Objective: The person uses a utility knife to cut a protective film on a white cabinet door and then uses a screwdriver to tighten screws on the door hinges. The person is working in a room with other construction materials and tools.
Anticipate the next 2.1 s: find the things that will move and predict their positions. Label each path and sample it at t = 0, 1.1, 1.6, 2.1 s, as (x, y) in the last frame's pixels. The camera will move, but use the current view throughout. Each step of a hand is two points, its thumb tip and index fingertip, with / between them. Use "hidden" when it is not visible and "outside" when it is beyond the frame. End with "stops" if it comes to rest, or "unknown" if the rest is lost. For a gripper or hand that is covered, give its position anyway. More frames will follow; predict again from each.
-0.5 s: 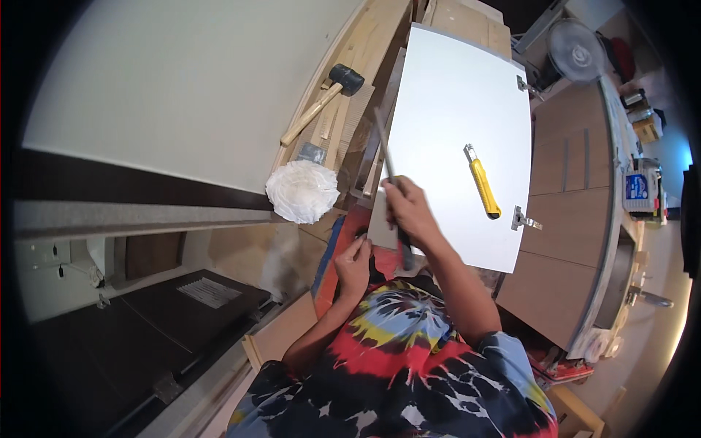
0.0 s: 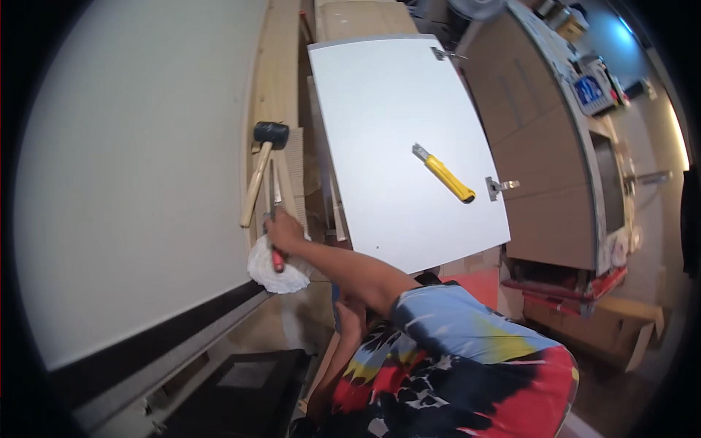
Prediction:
metal file with red and black handle: (274, 217) hidden (287, 270) (287, 270)
yellow utility knife: (444, 174) (487, 263) (482, 247) (503, 245)
left hand: (358, 285)/(360, 280) (406, 177)/(400, 155) (422, 175)/(415, 150) (420, 173)/(413, 148)
right hand: (268, 219)/(279, 217) (492, 258)/(490, 252) (500, 241)/(500, 240) (508, 235)/(510, 238)

